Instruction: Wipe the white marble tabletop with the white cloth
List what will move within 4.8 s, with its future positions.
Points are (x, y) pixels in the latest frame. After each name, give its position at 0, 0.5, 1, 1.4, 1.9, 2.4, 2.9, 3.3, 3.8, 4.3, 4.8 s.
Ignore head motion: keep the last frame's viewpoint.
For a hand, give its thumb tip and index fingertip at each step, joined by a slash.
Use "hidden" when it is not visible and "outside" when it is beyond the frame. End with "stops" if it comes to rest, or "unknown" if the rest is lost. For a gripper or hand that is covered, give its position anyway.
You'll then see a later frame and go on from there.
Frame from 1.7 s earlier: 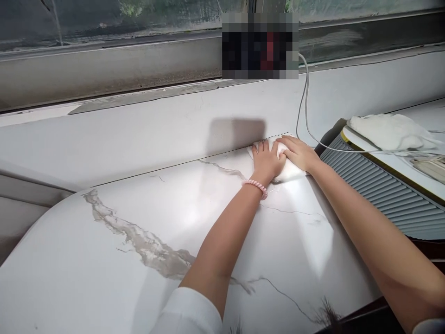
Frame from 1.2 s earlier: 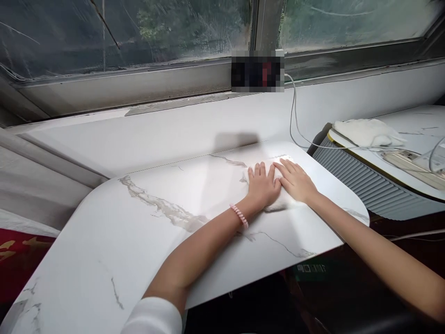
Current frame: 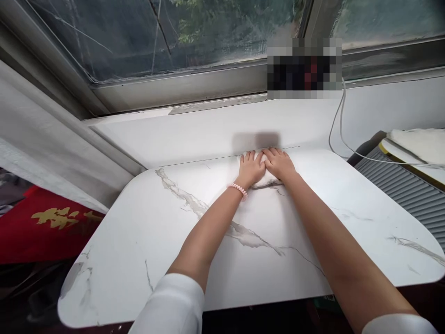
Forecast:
folded white cloth: (265, 170) (265, 222) (247, 265) (225, 183) (220, 176) (213, 244) (191, 223) (186, 182) (181, 183) (141, 270) (129, 260)
left hand: (262, 161)/(261, 152) (264, 210)/(260, 191) (242, 252)/(245, 224) (220, 174)/(223, 166) (216, 169)/(218, 160) (209, 233)/(214, 214) (186, 212)/(191, 197) (185, 172)/(188, 164) (179, 176)/(182, 167) (135, 259)/(145, 235) (123, 246)/(132, 225)
right hand: (267, 159)/(262, 151) (267, 207)/(261, 188) (246, 254)/(243, 222) (224, 176)/(224, 164) (222, 170)/(221, 159) (214, 239)/(216, 213) (191, 217)/(193, 198) (188, 174)/(189, 165) (183, 177)/(185, 168) (137, 264)/(145, 233) (123, 251)/(130, 225)

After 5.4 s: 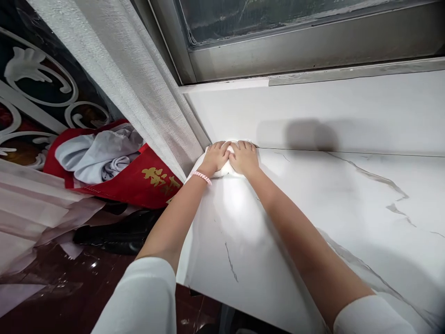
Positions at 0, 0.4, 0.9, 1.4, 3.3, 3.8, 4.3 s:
folded white cloth: (228, 160) (233, 169) (269, 249) (300, 202) (358, 214) stops
left hand: (227, 151)/(230, 143) (231, 160)/(233, 150) (265, 236)/(264, 211) (298, 191)/(294, 173) (353, 202)/(345, 182) stops
right hand: (233, 152)/(231, 145) (237, 163)/(236, 152) (273, 243)/(268, 215) (306, 195)/(297, 177) unknown

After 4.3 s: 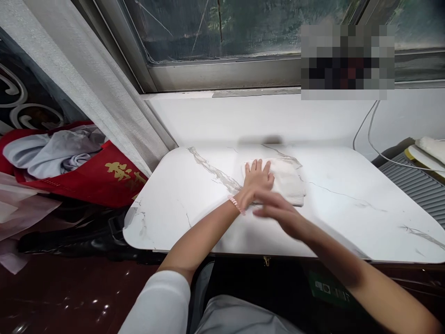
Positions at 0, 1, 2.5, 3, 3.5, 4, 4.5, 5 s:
folded white cloth: (275, 182) (292, 171) (319, 189) (317, 159) (360, 216) (365, 188) (329, 161) (342, 227)
left hand: (271, 173)/(269, 162) (290, 160)/(290, 153) (324, 179)/(321, 168) (318, 150)/(316, 144) (366, 207)/(355, 188) (369, 180)/(364, 168) (333, 153)/(329, 145) (348, 222)/(343, 200)
right hand: (259, 191)/(248, 191) (295, 160)/(291, 152) (325, 179)/(321, 168) (322, 151)/(317, 144) (368, 207)/(356, 187) (373, 178)/(363, 168) (335, 153)/(330, 145) (350, 220)/(346, 196)

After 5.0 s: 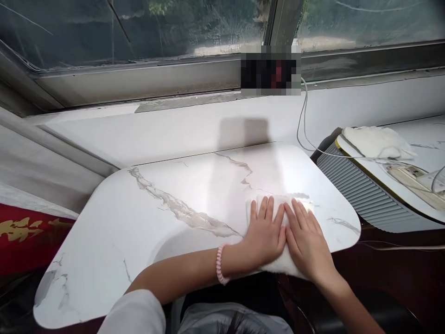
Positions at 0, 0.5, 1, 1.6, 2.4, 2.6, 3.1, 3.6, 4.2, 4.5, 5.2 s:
folded white cloth: (282, 234) (254, 199) (236, 168) (229, 254) (195, 174) (193, 193) (167, 278) (157, 200) (129, 191) (120, 214) (139, 266)
left hand: (286, 229)/(283, 206) (249, 187)/(250, 174) (230, 158)/(232, 151) (227, 243)/(230, 219) (189, 167)/(192, 158) (187, 183)/(190, 171) (164, 264)/(164, 236) (151, 194)/(151, 181) (123, 186)/(127, 174) (116, 208)/(121, 193) (137, 256)/(138, 232)
right hand: (288, 225)/(284, 202) (256, 188)/(252, 175) (237, 160)/(236, 151) (232, 244)/(227, 218) (195, 167)/(194, 158) (193, 184)/(193, 172) (166, 274)/(162, 244) (156, 191)/(151, 181) (124, 184)/(125, 174) (114, 206)/(121, 192) (132, 259)/(135, 234)

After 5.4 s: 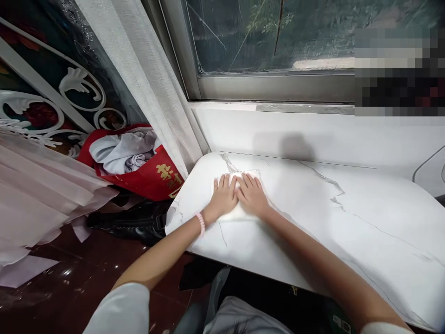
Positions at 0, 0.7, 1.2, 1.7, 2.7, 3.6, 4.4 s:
folded white cloth: (238, 196) (257, 172) (278, 241) (295, 224) (310, 210) (324, 190) (349, 227)
left hand: (235, 190)/(234, 178) (256, 166)/(255, 157) (280, 234)/(279, 211) (297, 215)/(296, 197) (314, 204)/(308, 187) (326, 181)/(326, 171) (357, 218)/(348, 199)
right hand: (238, 189)/(236, 178) (259, 165)/(256, 159) (282, 234)/(279, 212) (297, 214)/(294, 197) (315, 203)/(309, 189) (328, 178)/(325, 171) (356, 215)/(348, 199)

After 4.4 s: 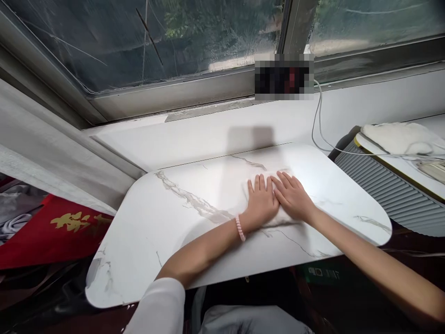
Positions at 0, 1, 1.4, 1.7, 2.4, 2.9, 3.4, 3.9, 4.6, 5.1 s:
folded white cloth: (275, 201) (285, 161) (289, 167) (313, 197) (334, 194) (286, 158) (301, 216) (281, 225) (250, 167) (244, 205)
left hand: (276, 192)/(269, 178) (287, 154)/(283, 148) (292, 160)/(286, 151) (319, 193)/(309, 177) (336, 189)/(327, 173) (287, 151)/(284, 144) (308, 214)/(301, 193) (283, 220)/(279, 198) (250, 160)/(248, 152) (243, 199)/(240, 184)
right hand: (275, 190)/(271, 178) (287, 151)/(282, 146) (292, 158)/(287, 152) (318, 190)/(311, 178) (333, 183)/(325, 172) (286, 149)/(283, 142) (305, 207)/(300, 189) (281, 212)/(277, 193) (251, 157)/(248, 151) (245, 200)/(241, 184)

